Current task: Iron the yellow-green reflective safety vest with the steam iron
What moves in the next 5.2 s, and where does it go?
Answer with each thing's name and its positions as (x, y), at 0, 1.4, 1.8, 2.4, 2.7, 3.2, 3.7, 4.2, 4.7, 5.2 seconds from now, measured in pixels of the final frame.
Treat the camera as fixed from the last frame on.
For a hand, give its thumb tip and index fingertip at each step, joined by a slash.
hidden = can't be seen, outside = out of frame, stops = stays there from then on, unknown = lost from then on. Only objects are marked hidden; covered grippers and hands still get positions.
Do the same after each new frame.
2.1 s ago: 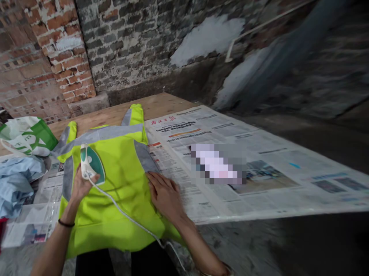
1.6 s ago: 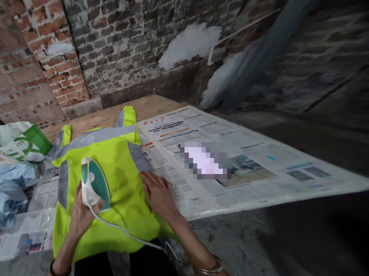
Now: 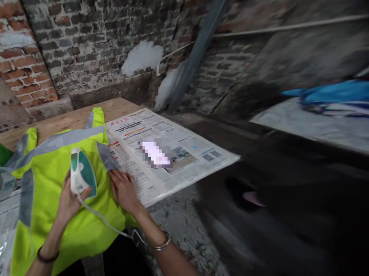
white and teal steam iron: (82, 173) (53, 167) (67, 162) (86, 154) (84, 157) (89, 165) (80, 159) (42, 184) (43, 183) (48, 178)
left hand: (89, 187)/(79, 176) (60, 174)/(52, 170) unknown
right hand: (113, 181)/(106, 173) (115, 183)/(109, 177) (114, 183)/(109, 176) (117, 184)/(111, 176) (121, 186)/(114, 178) (101, 157)/(98, 152) stops

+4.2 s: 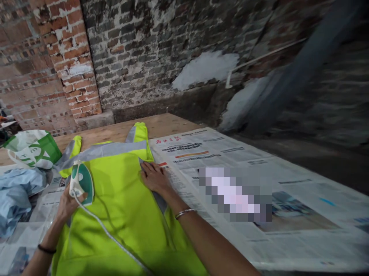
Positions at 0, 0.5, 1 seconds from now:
white and teal steam iron: (81, 183) (83, 183) (88, 179)
left hand: (85, 191)/(79, 182) (86, 192)/(81, 188) (92, 188)/(86, 181)

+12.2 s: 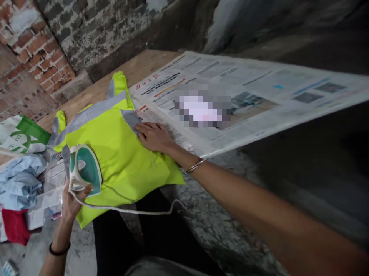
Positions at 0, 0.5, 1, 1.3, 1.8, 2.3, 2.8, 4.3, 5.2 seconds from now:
white and teal steam iron: (85, 169) (98, 148) (109, 130) (108, 131) (111, 141) (112, 150) (104, 135) (110, 125) (93, 139)
right hand: (139, 134)/(134, 128) (138, 131)/(133, 126) (136, 130)/(132, 129) (99, 122)/(104, 118) (120, 134)/(107, 129) (98, 151)/(107, 143) (95, 137)/(100, 129) (98, 120)/(106, 113) (82, 137)/(83, 130)

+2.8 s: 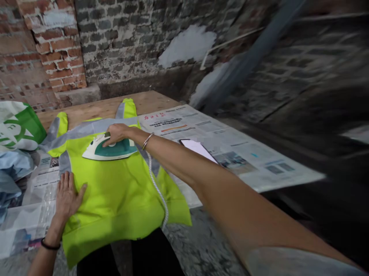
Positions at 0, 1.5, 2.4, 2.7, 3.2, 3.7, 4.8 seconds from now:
white and teal steam iron: (110, 148) (118, 140) (96, 149) (105, 158) (118, 164) hidden (107, 151)
right hand: (103, 148)/(109, 141) (109, 131)/(117, 127) (87, 143)/(90, 137) (92, 154)/(100, 147) (109, 154)/(117, 150) unknown

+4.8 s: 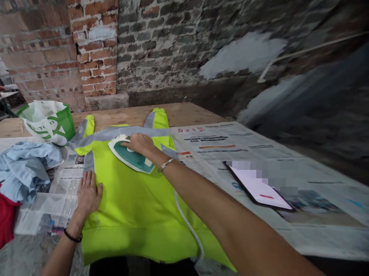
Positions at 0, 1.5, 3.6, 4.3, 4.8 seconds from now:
white and teal steam iron: (131, 155) (140, 171) hidden (141, 154) (142, 172)
left hand: (98, 183)/(94, 173) (98, 221)/(93, 206) (159, 239)/(160, 225) stops
right hand: (121, 145)/(131, 142) (127, 159)/(138, 156) unknown

